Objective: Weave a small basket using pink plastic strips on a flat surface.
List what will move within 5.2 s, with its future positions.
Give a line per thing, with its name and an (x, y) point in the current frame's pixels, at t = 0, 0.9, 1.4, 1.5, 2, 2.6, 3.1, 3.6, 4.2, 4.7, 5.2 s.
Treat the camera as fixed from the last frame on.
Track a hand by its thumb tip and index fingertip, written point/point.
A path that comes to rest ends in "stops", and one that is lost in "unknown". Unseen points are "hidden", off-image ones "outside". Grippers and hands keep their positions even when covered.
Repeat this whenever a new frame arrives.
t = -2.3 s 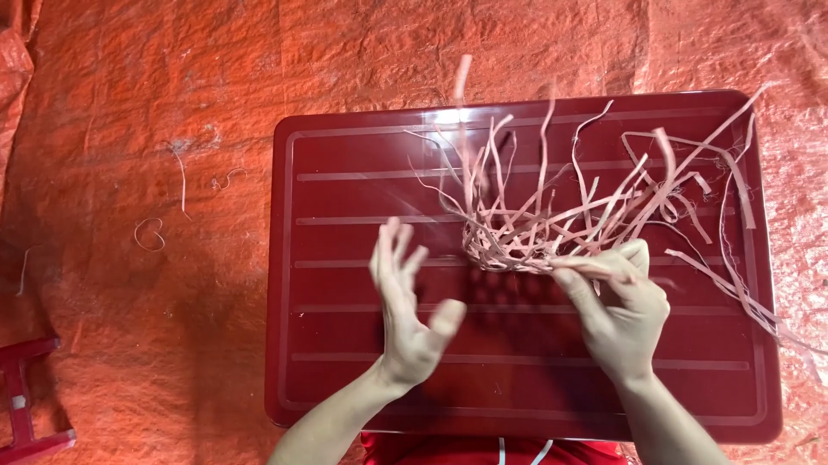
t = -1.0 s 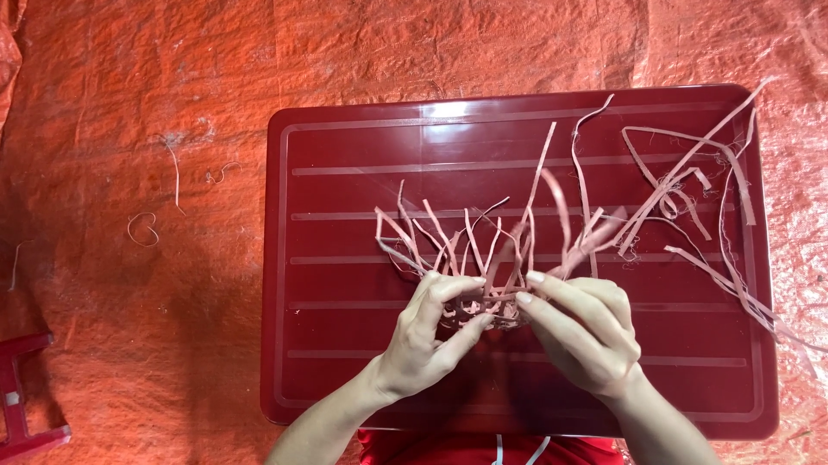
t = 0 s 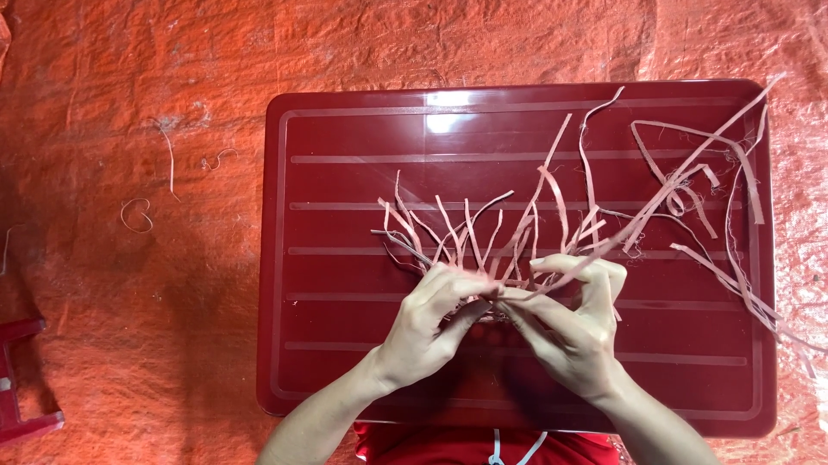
left hand: (486, 309)/(496, 288) (502, 330)/(504, 321) (477, 291)/(475, 289) (474, 288)/(472, 281) (478, 304)/(479, 260) (478, 299)/(475, 275) (488, 304)/(483, 279) (474, 292)/(485, 284) (486, 305)/(488, 277) (483, 295)/(490, 274) (483, 298)/(488, 276)
right hand: (505, 300)/(507, 287) (523, 289)/(529, 280) (517, 282)/(524, 275) (515, 291)/(520, 288) (513, 299)/(516, 305) (513, 298)/(520, 289) (518, 292)/(520, 289) (537, 296)/(524, 288) (534, 284)/(521, 275) (526, 298)/(524, 283) (501, 293)/(498, 285)

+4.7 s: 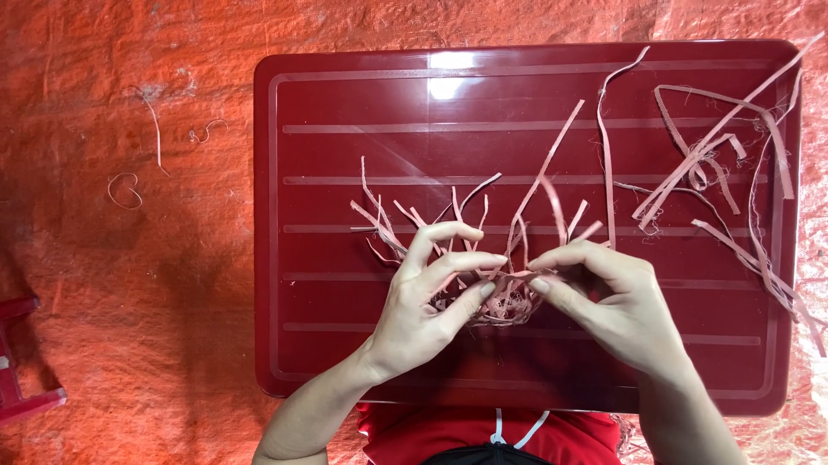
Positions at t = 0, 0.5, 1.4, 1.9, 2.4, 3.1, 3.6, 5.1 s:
partly woven pink strip basket: (497, 287) (487, 286) (480, 282) (476, 279) (467, 268) (477, 255) (476, 256) (498, 252)
left hand: (489, 284)/(498, 262) (490, 288)/(496, 264) (459, 249)/(483, 236) (471, 252)/(474, 213) (450, 250)/(438, 220) (493, 289)/(491, 237) (491, 286)/(486, 258) (504, 280)/(502, 254)
right hand: (534, 286)/(532, 269) (508, 281)/(505, 273) (515, 290)/(538, 305) (517, 294)/(539, 306) (519, 290)/(541, 301) (519, 275)/(540, 289) (523, 280)/(538, 291) (551, 269)/(546, 262)

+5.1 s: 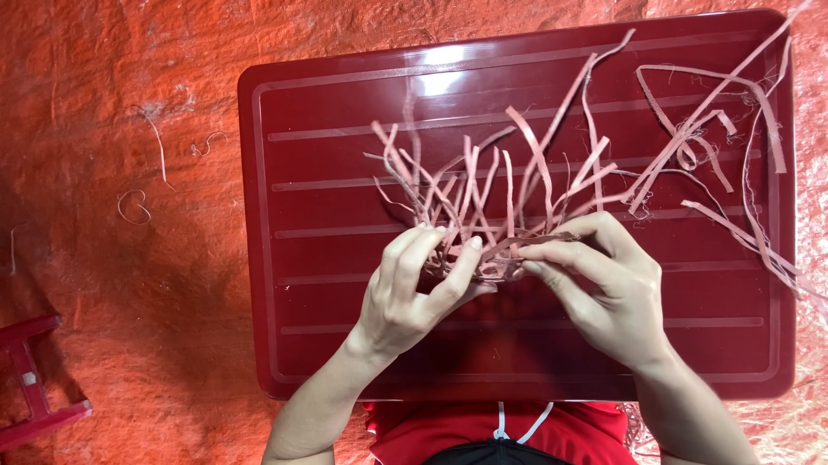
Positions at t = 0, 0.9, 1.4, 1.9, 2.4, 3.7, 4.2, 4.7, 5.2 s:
left hand: (484, 272)/(478, 246) (501, 291)/(471, 250) (493, 289)/(458, 248) (501, 295)/(476, 254) (506, 294)/(483, 258) (485, 273)/(462, 238) (493, 278)/(468, 241) (485, 280)/(467, 241) (488, 279)/(475, 239)
right hand: (532, 258)/(525, 250) (568, 285)/(603, 267) (557, 234)/(563, 228) (526, 257)/(529, 253) (520, 262)/(524, 259) (482, 286)/(480, 245) (491, 266)/(485, 246) (481, 274)/(468, 243) (489, 269)/(475, 250)

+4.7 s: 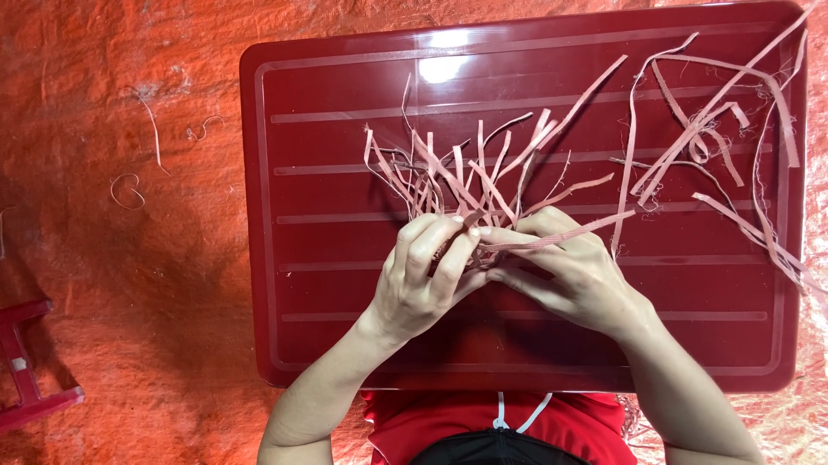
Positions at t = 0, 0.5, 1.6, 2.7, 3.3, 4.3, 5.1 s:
partly woven pink strip basket: (471, 227) (473, 228) (470, 234) (471, 230) (470, 225) (476, 213) (495, 232)
left hand: (494, 271)/(477, 232) (497, 271)/(485, 230) (484, 254)/(482, 228) (497, 269)/(484, 230) (494, 265)/(482, 222) (486, 240)/(478, 227) (478, 257)/(474, 224)
right hand: (489, 266)/(478, 234) (497, 261)/(484, 241) (496, 258)/(495, 244) (502, 244)/(494, 233) (530, 227)/(532, 186) (529, 227)/(534, 183) (548, 236)/(531, 211)

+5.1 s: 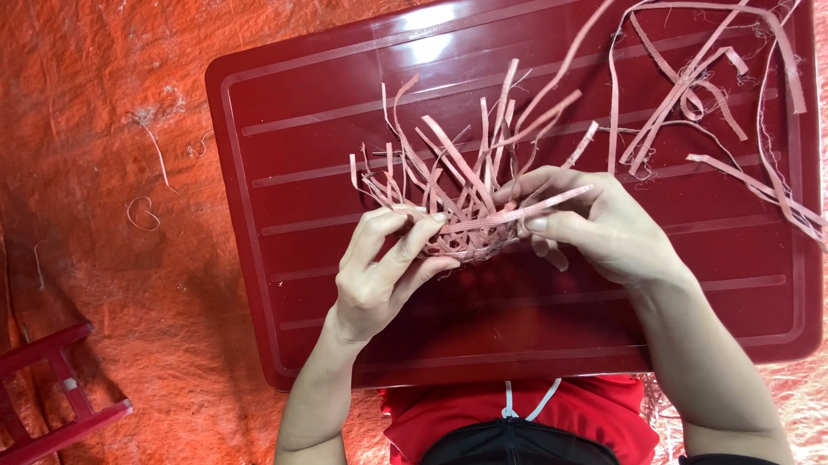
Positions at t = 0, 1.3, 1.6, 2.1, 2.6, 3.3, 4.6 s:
partly woven pink strip basket: (466, 223) (445, 215) (442, 216) (444, 219) (431, 215) (441, 223) (446, 225)
left hand: (451, 251)/(440, 219) (435, 252)/(417, 210) (414, 251)/(395, 205) (421, 253)/(401, 212) (417, 250)/(395, 212) (440, 260)/(424, 223) (455, 253)/(439, 253)
right hand: (522, 222)/(505, 197) (531, 198)/(535, 169) (493, 259)/(504, 191) (484, 247)/(498, 209) (469, 254)/(497, 182) (462, 265)/(480, 232) (497, 246)/(506, 224)

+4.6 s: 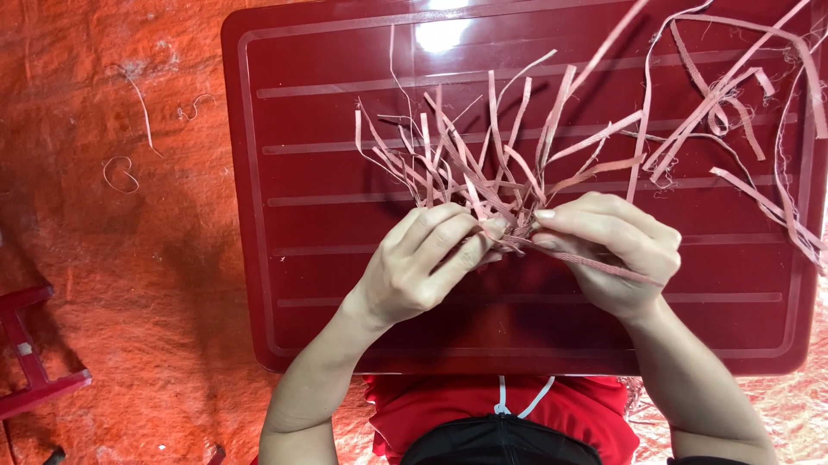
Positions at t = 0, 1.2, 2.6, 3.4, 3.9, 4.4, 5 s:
partly woven pink strip basket: (486, 212) (475, 204) (472, 194) (480, 206) (468, 196) (472, 201) (474, 201)
left hand: (493, 241)/(478, 239) (487, 236)/(488, 229) (484, 223)/(475, 211) (494, 234)/(489, 224) (477, 224)/(481, 220) (485, 226)/(498, 218) (487, 236)/(501, 229)
right hand: (535, 238)/(549, 216) (537, 206)/(549, 197) (519, 246)/(544, 214) (562, 216)/(561, 227) (537, 220)/(546, 196) (526, 204)/(527, 198) (525, 213)/(535, 207)

